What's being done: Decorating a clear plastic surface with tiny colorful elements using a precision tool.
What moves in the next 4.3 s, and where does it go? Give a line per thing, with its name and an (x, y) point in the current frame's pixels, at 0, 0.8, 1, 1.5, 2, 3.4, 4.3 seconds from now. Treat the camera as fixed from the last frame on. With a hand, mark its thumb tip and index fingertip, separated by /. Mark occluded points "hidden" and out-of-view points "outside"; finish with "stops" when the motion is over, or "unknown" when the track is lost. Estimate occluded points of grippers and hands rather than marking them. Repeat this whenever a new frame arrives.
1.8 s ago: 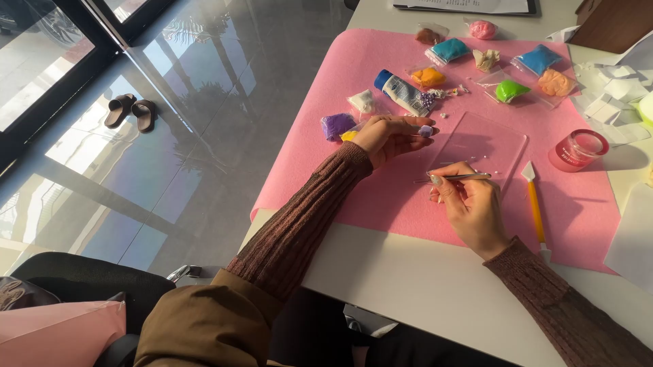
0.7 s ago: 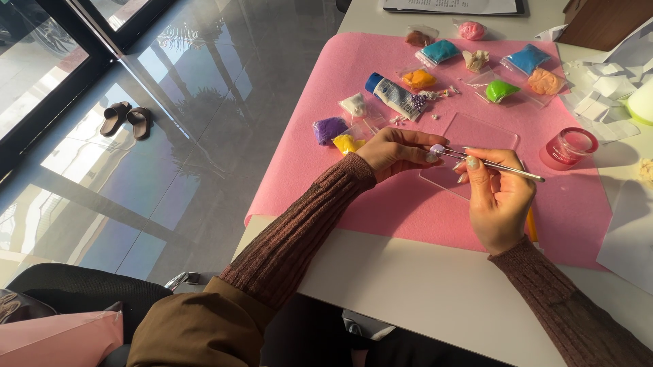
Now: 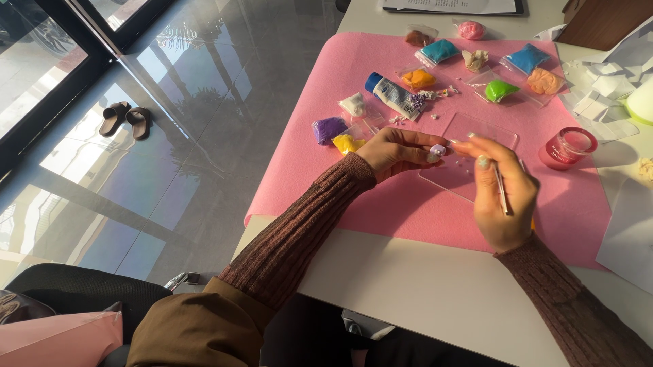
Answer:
metal tweezers: (499, 183) (480, 179) (478, 182) (490, 182) (555, 148) (463, 213) (456, 225)
small lavender clay piece: (438, 150) (438, 157) (439, 160) (442, 159) (430, 141) (421, 143) (423, 144)
left hand: (429, 161)/(444, 142) (439, 169)/(446, 148) (441, 171)/(449, 149) (437, 167)/(451, 153) (428, 146)/(440, 136) (401, 159)/(427, 134) (400, 158)/(429, 135)
right hand: (486, 158)/(474, 140) (465, 164)/(451, 152) (461, 166)/(448, 153) (472, 164)/(457, 149) (518, 148)/(513, 143) (440, 197)/(454, 207) (436, 216)/(445, 220)

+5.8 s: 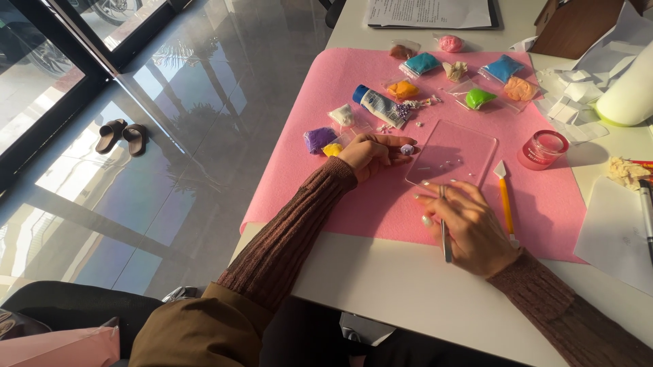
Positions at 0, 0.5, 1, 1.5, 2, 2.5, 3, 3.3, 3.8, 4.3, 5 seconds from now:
metal tweezers: (445, 224) (457, 220) (444, 221) (493, 194) (463, 198) (472, 194) (497, 175) (496, 175) (496, 175) (499, 175) (473, 189)
small lavender clay piece: (407, 149) (407, 150) (407, 150) (408, 149) (407, 150) (410, 151) (430, 164) (430, 164) (430, 165) (431, 166) (435, 170)
left hand: (386, 164)/(413, 140) (387, 165)/(414, 141) (386, 165)/(412, 142) (388, 165)/(414, 141) (387, 164)/(413, 140) (390, 166)/(416, 142) (431, 180)/(440, 155) (433, 178)/(441, 155) (433, 179)/(441, 158) (432, 178)/(441, 160) (435, 179)/(443, 164)
right hand: (422, 220)/(430, 221) (433, 208)/(434, 213) (426, 216)/(428, 214) (497, 175)/(459, 164) (434, 197)/(434, 197) (441, 191)/(438, 188) (462, 166)/(465, 163) (461, 168)/(465, 165) (460, 169)/(464, 166) (461, 168)/(466, 165) (438, 182)/(440, 164)

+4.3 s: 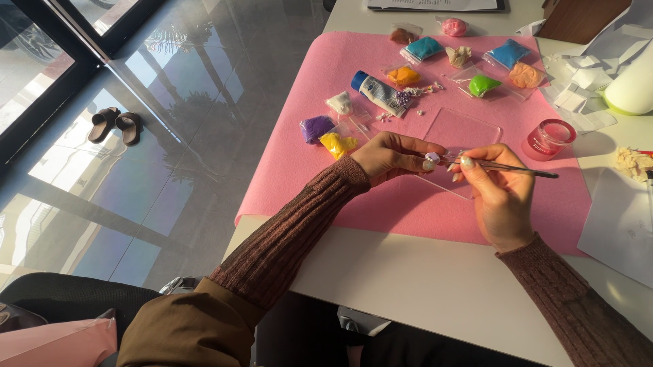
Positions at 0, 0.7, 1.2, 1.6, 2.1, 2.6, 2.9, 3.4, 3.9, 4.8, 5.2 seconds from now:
metal tweezers: (504, 167) (477, 182) (471, 189) (480, 189) (504, 165) (469, 145) (464, 164) (454, 209) (467, 158) (447, 223) (446, 220)
small lavender clay piece: (433, 157) (437, 162) (435, 161) (436, 159) (401, 125) (403, 133) (402, 133) (403, 135) (404, 137) stops
left hand: (434, 170)/(443, 150) (437, 171)/(445, 155) (435, 170)/(443, 158) (437, 167)/(445, 155) (398, 135)/(405, 118) (406, 138)/(408, 124) (406, 138)/(409, 124) (406, 139)/(409, 124) (408, 144)/(411, 128) stops
right hand: (465, 160)/(470, 156) (441, 174)/(443, 155) (439, 178)/(438, 155) (452, 171)/(452, 142) (483, 147)/(472, 131) (451, 161)/(460, 146) (439, 167)/(452, 155) (434, 201)/(445, 202) (441, 172)/(458, 160) (429, 216)/(442, 221) (430, 213)/(439, 217)

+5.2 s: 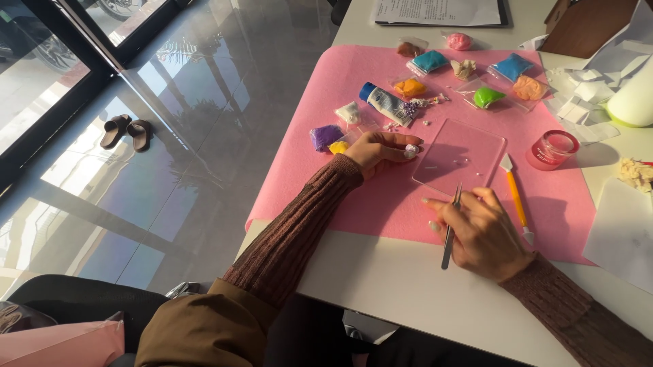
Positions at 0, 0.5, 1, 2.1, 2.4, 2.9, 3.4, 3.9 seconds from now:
metal tweezers: (451, 226) (461, 227) (455, 228) (495, 191) (496, 196) (498, 199) (491, 204) (487, 198)
small lavender clay piece: (411, 149) (412, 148) (411, 147) (441, 160) (446, 164) stops
left hand: (414, 156)/(418, 141) (414, 157)/(417, 142) (414, 157)/(416, 142) (445, 169)/(448, 151) (450, 175)/(451, 152) (450, 179)/(453, 156) (449, 173)/(451, 156) (447, 174)/(453, 158)
right hand: (435, 219)/(445, 223) (443, 220)/(452, 226) (438, 221)/(446, 226) (469, 185)/(472, 183) (471, 187)/(472, 186) (469, 193)/(472, 186) (463, 197)/(470, 195) (461, 196)/(466, 191)

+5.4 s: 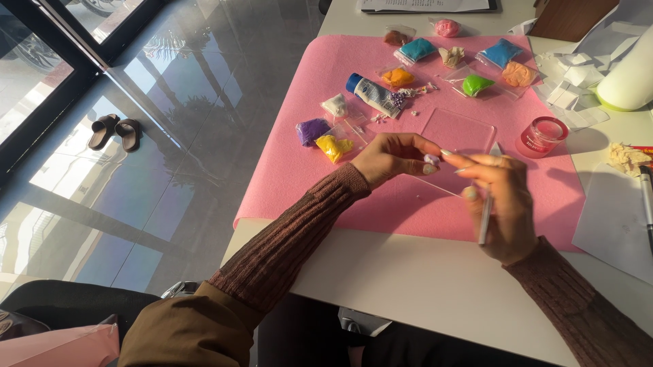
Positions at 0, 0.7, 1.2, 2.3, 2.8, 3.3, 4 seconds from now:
metal tweezers: (487, 202) (445, 229) (481, 179) (471, 192) (467, 196) stops
small lavender clay piece: (432, 159) (404, 133) (402, 133) (404, 135) (406, 138) (410, 142) (412, 144)
left hand: (434, 173)/(439, 151) (404, 142)/(408, 128) (403, 141)/(407, 127) (403, 145)/(408, 131) (404, 149)/(410, 133) (414, 152)/(416, 136) (416, 154)/(417, 136)
right hand: (466, 190)/(460, 177) (429, 223)/(419, 209) (469, 165)/(443, 177) (470, 188)/(451, 164) (445, 197)/(445, 198) (446, 192)/(446, 196) (439, 196)/(440, 197)

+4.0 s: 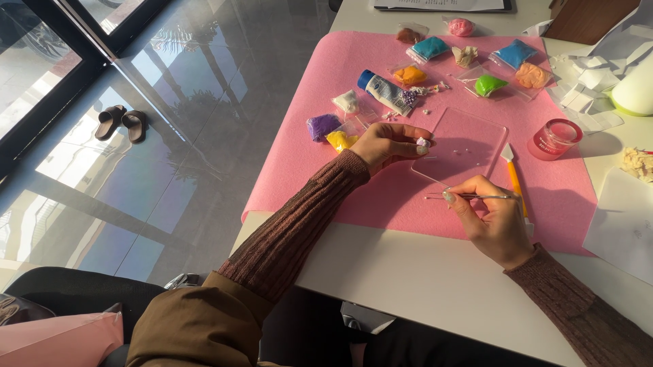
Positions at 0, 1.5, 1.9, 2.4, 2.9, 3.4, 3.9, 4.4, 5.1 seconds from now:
metal tweezers: (474, 196) (503, 167) (499, 170) (501, 170) (500, 170) (498, 171) (498, 171) (516, 171) (484, 168)
small lavender clay piece: (423, 143) (436, 152) (436, 154) (436, 155) (437, 155) (437, 155) (437, 156) (439, 156) (447, 169)
left hand: (427, 152)/(429, 135) (432, 164)/(444, 148) (433, 166)/(446, 149) (434, 167)/(446, 149) (435, 167)/(448, 151) (436, 166)/(448, 151) (436, 168)/(448, 151) (438, 168)/(449, 153) (446, 181)/(459, 163)
right hand: (449, 195)/(451, 196) (486, 162)/(485, 161) (483, 165)/(483, 162) (483, 165)/(482, 165) (483, 163)/(482, 163) (482, 164)/(479, 163) (482, 164)/(479, 164) (502, 159)/(495, 161) (459, 172)/(461, 153)

